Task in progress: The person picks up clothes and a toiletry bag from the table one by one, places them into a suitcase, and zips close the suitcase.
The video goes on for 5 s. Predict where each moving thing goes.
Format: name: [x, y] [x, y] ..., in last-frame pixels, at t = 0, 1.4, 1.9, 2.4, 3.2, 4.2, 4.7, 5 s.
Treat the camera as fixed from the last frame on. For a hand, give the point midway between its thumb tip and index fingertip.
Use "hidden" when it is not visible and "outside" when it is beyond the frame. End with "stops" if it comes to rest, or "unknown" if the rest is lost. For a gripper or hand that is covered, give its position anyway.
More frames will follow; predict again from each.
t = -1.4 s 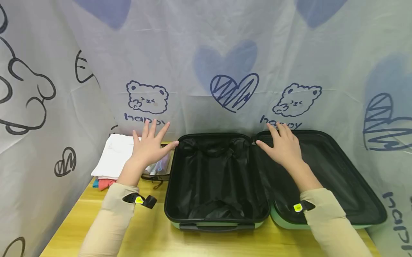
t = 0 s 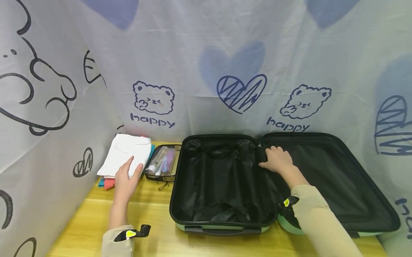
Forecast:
folded white shirt: [127, 155] [127, 155] [130, 154] [130, 154] [130, 154] [130, 154] [127, 151] [125, 145]
left hand: [140, 159] [125, 150] [125, 150] [125, 150] [129, 152] [130, 148] [130, 143] [127, 138]

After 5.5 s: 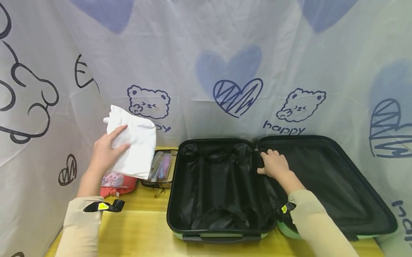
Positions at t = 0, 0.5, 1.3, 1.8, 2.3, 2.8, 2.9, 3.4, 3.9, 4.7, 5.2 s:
folded white shirt: [131, 143] [150, 137] [189, 145] [207, 156] [207, 168] [204, 175] [204, 176] [202, 179] [200, 182] stops
left hand: [131, 134] [148, 126] [184, 131] [203, 140] [207, 152] [199, 163] [198, 165] [194, 163] [209, 150] [211, 165] [210, 161]

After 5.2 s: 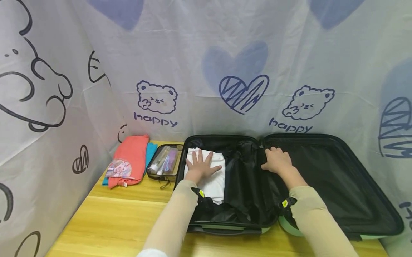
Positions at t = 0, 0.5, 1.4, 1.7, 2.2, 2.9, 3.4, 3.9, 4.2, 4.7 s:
left hand: [215, 156] [212, 145] unknown

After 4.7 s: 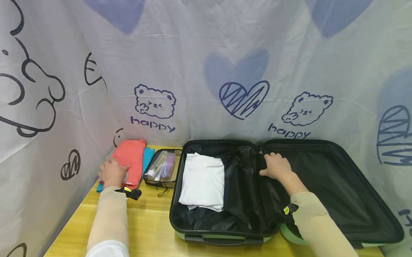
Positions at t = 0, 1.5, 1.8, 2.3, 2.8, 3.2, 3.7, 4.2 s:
left hand: [125, 161] [125, 156] [128, 154] [128, 154] [127, 162] [126, 162] [123, 160] [121, 158]

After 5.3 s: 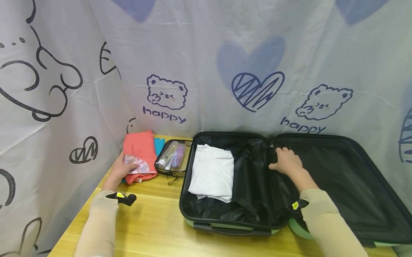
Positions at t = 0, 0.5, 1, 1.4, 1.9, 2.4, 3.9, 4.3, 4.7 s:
coral shirt with cartoon print: [140, 156] [140, 156] [140, 155] [141, 155] [141, 149] [142, 140] [174, 118] [193, 122] [203, 126]
left hand: [135, 154] [135, 154] [136, 147] [141, 149] [141, 142] [141, 129] [172, 108] [189, 111] [200, 116]

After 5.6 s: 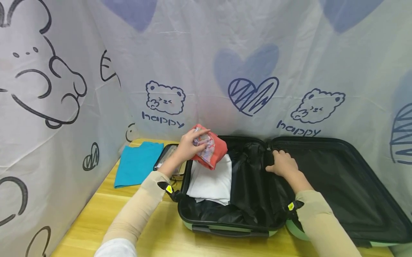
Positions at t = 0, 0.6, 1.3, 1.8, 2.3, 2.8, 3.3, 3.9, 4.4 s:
coral shirt with cartoon print: [209, 146] [211, 159] [209, 170] [209, 173] stops
left hand: [207, 137] [210, 149] [210, 165] [207, 173] [212, 167] [214, 174] [214, 175] [207, 164] [188, 154]

